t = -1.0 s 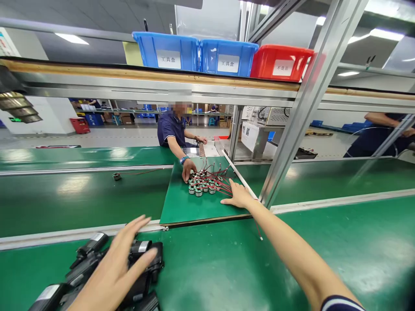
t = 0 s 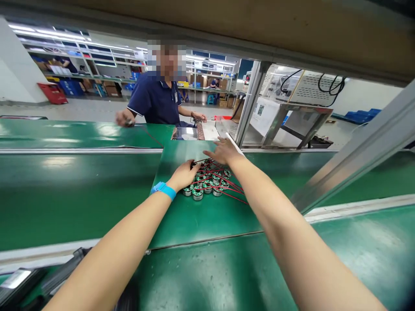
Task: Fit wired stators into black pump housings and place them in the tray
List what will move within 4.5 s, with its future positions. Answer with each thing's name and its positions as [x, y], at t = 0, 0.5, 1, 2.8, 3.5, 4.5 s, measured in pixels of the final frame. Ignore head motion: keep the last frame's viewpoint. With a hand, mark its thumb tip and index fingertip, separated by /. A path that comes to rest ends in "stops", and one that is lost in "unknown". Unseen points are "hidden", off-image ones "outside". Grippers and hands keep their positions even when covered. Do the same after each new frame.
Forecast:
bunch of wired stators: [206, 181] [205, 183] [210, 198] [235, 273] stops
left hand: [200, 167]/[197, 162] [211, 163]/[206, 158] [216, 175]/[212, 172] outside outside outside
right hand: [202, 152]/[212, 151] [210, 158]/[208, 159] [214, 171]/[210, 171] outside/[235, 310] unknown

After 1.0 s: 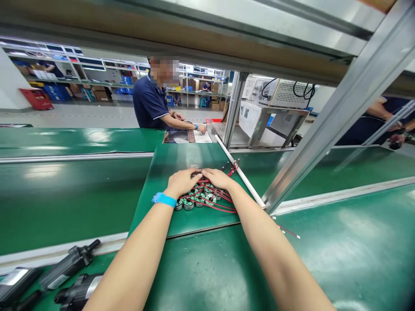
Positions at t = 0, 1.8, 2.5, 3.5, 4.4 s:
black pump housing: hidden [119, 305] [119, 305] [119, 305] outside
stator with red wire: hidden [210, 305] outside outside hidden
bunch of wired stators: [196, 195] [206, 245] stops
left hand: [202, 174]/[200, 172] outside outside outside outside
right hand: [202, 171]/[198, 172] outside/[211, 280] outside outside [215, 223]/[206, 208]

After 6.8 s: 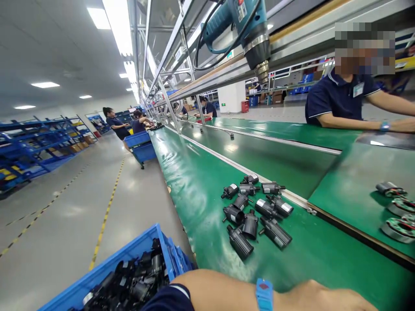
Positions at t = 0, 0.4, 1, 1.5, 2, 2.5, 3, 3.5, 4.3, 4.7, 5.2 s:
black pump housing: [276, 232] [276, 232] [282, 235] [365, 292] [360, 288] [355, 287] [362, 298] [369, 299] [349, 284] outside outside
stator with red wire: hidden hidden hidden [408, 228] [405, 226] [390, 283] [364, 291] [361, 292] hidden hidden hidden

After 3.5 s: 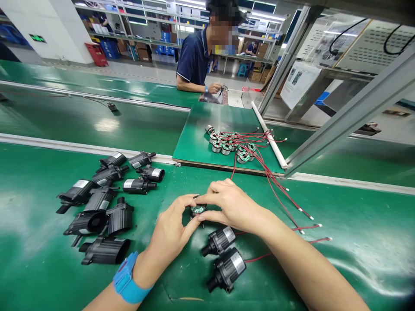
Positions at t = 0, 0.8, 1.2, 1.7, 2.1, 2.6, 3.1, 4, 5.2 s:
black pump housing: [227, 270] [227, 270] [227, 270] [233, 266] [205, 249] [200, 251] [192, 254] [339, 257] [348, 228]
black pump housing: [220, 240] [220, 240] [220, 240] [230, 239] [205, 225] [202, 226] [187, 228] hidden [342, 219]
black pump housing: [198, 213] [193, 208] [210, 209] [206, 216] [201, 212] [195, 206] [190, 205] [326, 222] [344, 217]
black pump housing: [138, 186] [138, 186] [138, 186] [138, 186] [138, 186] [138, 186] [138, 186] [138, 186] [222, 232]
left hand: [199, 213]/[196, 206] [197, 201]/[191, 189] [212, 200]/[213, 204] [229, 276]/[232, 215] [193, 255]/[204, 202] [188, 254]/[212, 211] [185, 255]/[200, 209] [311, 266]/[346, 236] [232, 245]/[230, 222]
right hand: [198, 220]/[194, 202] [216, 177]/[210, 174] [230, 190]/[228, 190] [239, 224]/[231, 203] [231, 182]/[231, 179] [240, 194]/[231, 186] [252, 254]/[244, 223] outside/[382, 297] [262, 155]/[264, 141]

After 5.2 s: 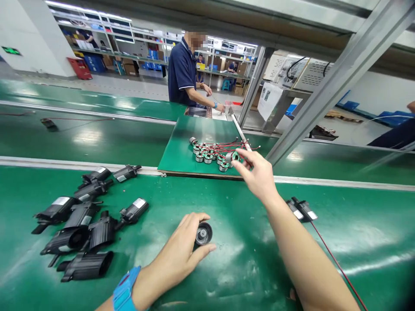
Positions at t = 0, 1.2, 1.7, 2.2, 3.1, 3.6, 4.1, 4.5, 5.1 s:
black pump housing: [202, 234] [201, 237] [200, 245] [198, 254] [203, 257] stops
black pump housing: [134, 211] [134, 211] [134, 211] [153, 213] [188, 227] [194, 227] [193, 230] [193, 228] [192, 224]
stator with red wire: [233, 157] [204, 237] hidden hidden hidden hidden hidden hidden hidden
stator with red wire: hidden hidden hidden hidden [229, 163] [222, 177] [194, 223] stops
left hand: [211, 244]/[210, 224] [207, 247]/[209, 238] [204, 235]/[204, 215] [157, 221]/[158, 200] [195, 232]/[195, 213] [200, 236]/[197, 215] [201, 234]/[194, 207] [199, 236]/[190, 212] [193, 232]/[199, 225]
right hand: [233, 163]/[235, 151] [204, 257]/[204, 235] unknown

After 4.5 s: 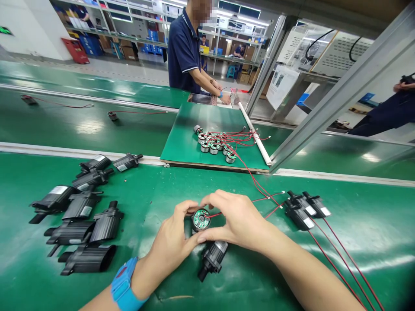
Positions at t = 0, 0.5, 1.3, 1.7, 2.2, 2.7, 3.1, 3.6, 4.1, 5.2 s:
black pump housing: [213, 257] [213, 257] [213, 257] [213, 257] [213, 257] [213, 257] [213, 257] [213, 257] [213, 257] [201, 242]
black pump housing: [200, 224] [199, 219] [207, 232] [205, 238] [205, 238] [205, 238] [205, 238] [205, 238] hidden [205, 222]
black pump housing: [107, 224] [107, 224] [105, 221] [164, 212] [179, 207] [185, 211] [190, 212] [187, 214] hidden [199, 202]
stator with red wire: [230, 157] [230, 157] [230, 157] [230, 157] [219, 169] [190, 208] [191, 209] [185, 215] hidden hidden
left hand: [206, 231]/[196, 206] [199, 227]/[205, 220] [116, 217]/[87, 233] [171, 233]/[169, 225] [183, 213]/[185, 192] [191, 216]/[193, 200] [192, 221]/[194, 201] [193, 217]/[197, 210] [200, 217]/[201, 201] [186, 240]/[212, 206]
right hand: [196, 244]/[201, 210] [198, 233]/[196, 214] [216, 225]/[219, 229] [236, 164]/[231, 155] [224, 173]/[219, 162] [188, 221]/[197, 202] [180, 230]/[202, 204] [189, 221]/[188, 209] [196, 207]/[192, 202] [240, 218]/[234, 209]

